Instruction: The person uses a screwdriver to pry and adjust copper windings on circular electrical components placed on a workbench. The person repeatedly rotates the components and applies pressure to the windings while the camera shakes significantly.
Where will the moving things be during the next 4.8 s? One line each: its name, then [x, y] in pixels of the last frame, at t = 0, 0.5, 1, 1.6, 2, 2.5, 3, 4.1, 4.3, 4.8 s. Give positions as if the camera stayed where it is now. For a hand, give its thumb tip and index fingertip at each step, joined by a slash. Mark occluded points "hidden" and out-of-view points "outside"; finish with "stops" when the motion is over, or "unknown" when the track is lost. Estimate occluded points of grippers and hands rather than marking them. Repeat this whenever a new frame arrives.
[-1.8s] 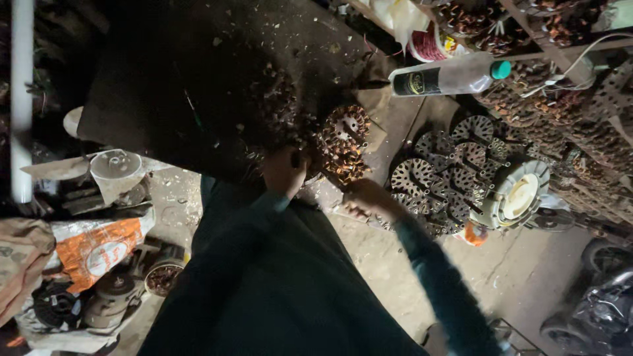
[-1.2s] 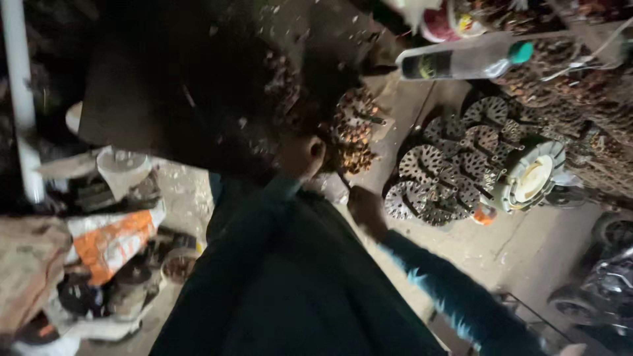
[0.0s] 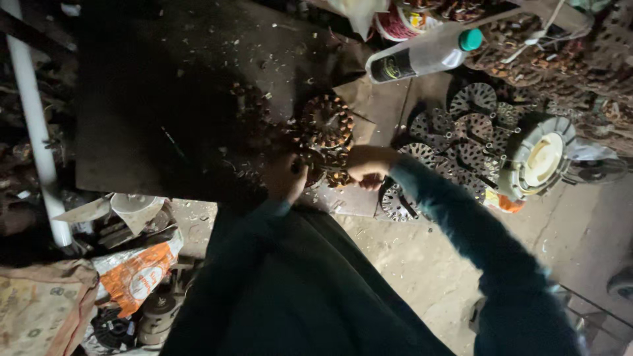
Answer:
small round metal stator with shaft: [308, 166] [303, 165] [307, 171] [309, 164] [303, 167] [315, 158] [311, 165] [315, 164] [312, 163] [319, 158]
metal pliers: [342, 168] [338, 167] [334, 191] [334, 186] [321, 198] [351, 189] [334, 195] [348, 168] [340, 164] [354, 191]
left hand: [306, 163]/[297, 158] [303, 162]/[293, 156] [301, 165]/[294, 157] [303, 161]/[297, 150] [299, 166]/[296, 157] [318, 157]/[314, 153] [314, 158]/[311, 152] [315, 158]/[307, 151] [314, 158]/[305, 152] [322, 159]/[312, 152]
right hand: [360, 181]/[353, 177] [362, 178]/[361, 180] [337, 195]/[337, 193] [337, 207]/[332, 184] [317, 206]/[321, 181] [355, 205]/[348, 188] [347, 219]/[339, 206] [365, 185]/[362, 187] [364, 175]/[360, 180] [356, 204]/[349, 187]

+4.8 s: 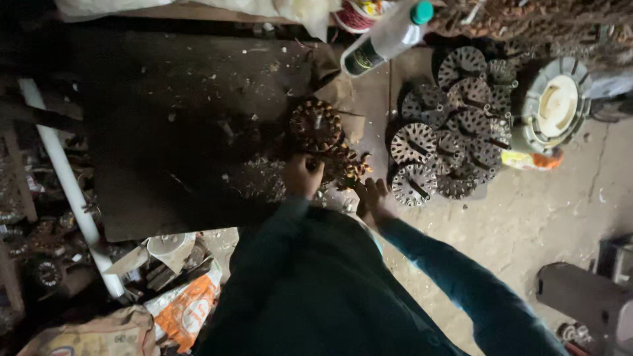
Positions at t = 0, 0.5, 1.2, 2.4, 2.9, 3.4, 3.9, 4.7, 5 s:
metal pliers: [360, 190] [346, 196] [357, 188] [347, 193] [343, 211] [339, 215] [337, 211] [334, 205] [328, 201]
left hand: [322, 166]/[311, 163] [312, 162]/[308, 157] [331, 192]/[325, 170] [321, 190]/[317, 165] [316, 192]/[311, 165] [314, 194]/[318, 163] [318, 196]/[320, 165] [315, 188]/[317, 163] [313, 190]/[316, 162]
right hand: [366, 202]/[354, 187] [355, 195]/[352, 192] [362, 197]/[362, 198] [359, 204]/[352, 203] [352, 228]/[342, 223] [358, 221]/[337, 225] [350, 208]/[332, 220] [342, 221]/[332, 218] [326, 224]/[329, 211]

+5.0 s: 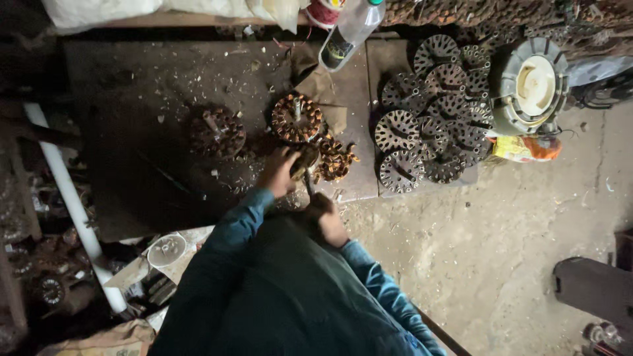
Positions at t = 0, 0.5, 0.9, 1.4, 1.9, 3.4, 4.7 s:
metal pliers: [311, 189] [344, 190] [334, 187] [336, 165] [328, 166] [312, 188] [307, 175]
right hand: [310, 212]/[312, 199] [339, 218]/[336, 210] [340, 205]/[333, 201] [345, 172]/[343, 174] [335, 176]/[333, 173] [319, 180]/[302, 195] [319, 183]/[303, 188]

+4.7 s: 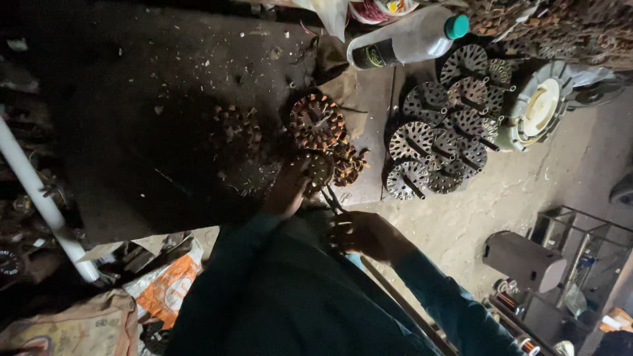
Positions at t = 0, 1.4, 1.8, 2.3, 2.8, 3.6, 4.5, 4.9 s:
small round metal stator with shaft: [314, 170] [317, 169] [316, 173] [313, 176] [320, 177] [318, 171] [317, 163] [317, 158]
metal pliers: [335, 206] [338, 205] [333, 216] [334, 200] [346, 196] [346, 180] [342, 194] [342, 195]
left hand: [300, 185]/[309, 176] [308, 185]/[307, 179] [307, 191]/[309, 174] [303, 195]/[304, 169] [323, 195]/[316, 178] [318, 193]/[313, 176] [299, 173]/[304, 157] [297, 175]/[305, 158]
right hand: [350, 219]/[329, 217] [346, 228]/[337, 224] [345, 231]/[332, 221] [337, 220]/[343, 208] [354, 209]/[351, 210] [356, 192]/[353, 187] [342, 207]/[343, 189] [347, 223]/[339, 214]

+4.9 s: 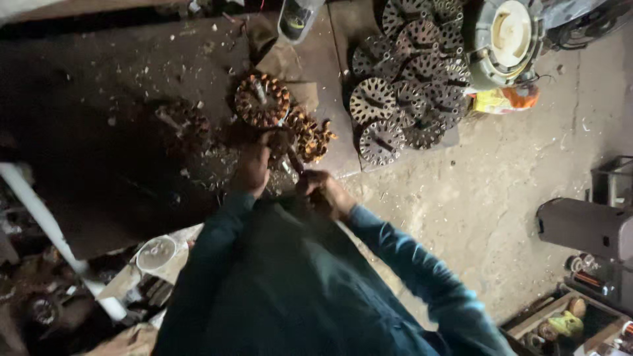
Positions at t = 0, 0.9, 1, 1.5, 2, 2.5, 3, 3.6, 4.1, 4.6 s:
small round metal stator with shaft: [277, 144] [281, 157] [279, 157] [276, 153] [277, 152] [274, 157] [279, 151] stops
metal pliers: [299, 168] [322, 160] [323, 166] [311, 160] [309, 157] [300, 180] [301, 167] [327, 140] [319, 159] [320, 162]
left hand: [262, 165]/[265, 147] [275, 175]/[271, 159] [280, 181]/[272, 158] [274, 175]/[269, 151] [271, 174]/[270, 155] [270, 178]/[271, 153] [266, 177]/[272, 154] [277, 178]/[275, 157] [283, 179]/[273, 156] [282, 179]/[270, 154]
right hand: [310, 196]/[301, 188] [340, 161]/[322, 171] [336, 165]/[319, 173] [321, 166]/[320, 169] [323, 161]/[326, 164] [308, 199]/[305, 195] [309, 182]/[309, 172] [336, 162]/[326, 159] [332, 169]/[330, 171] [330, 165]/[331, 171]

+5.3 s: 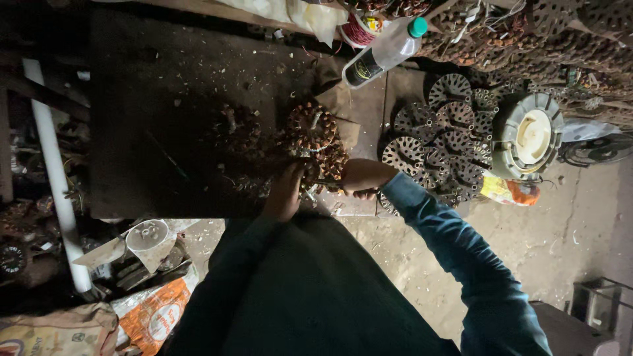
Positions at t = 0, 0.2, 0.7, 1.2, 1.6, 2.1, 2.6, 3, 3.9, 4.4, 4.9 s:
metal pliers: [334, 184] [330, 182] [330, 198] [324, 190] [399, 161] [336, 192] [344, 183] [334, 188] [322, 204] [330, 186] [334, 192]
left hand: [296, 189]/[301, 166] [298, 191]/[302, 165] [299, 185]/[313, 161] [311, 192]/[308, 168] [295, 185]/[306, 170] [304, 202]/[300, 170] [300, 197]/[303, 170] [300, 198]/[302, 173] [297, 198]/[305, 174] [298, 195]/[308, 170] [303, 208]/[300, 184]
right hand: [345, 187]/[350, 190] [335, 195]/[340, 195] [335, 207]/[331, 207] [330, 202]/[330, 192] [380, 203]/[379, 197] [344, 206]/[338, 209] [348, 188]/[345, 196] [346, 197]/[339, 192] [332, 210]/[326, 215] [338, 206]/[335, 190] [347, 202]/[334, 199]

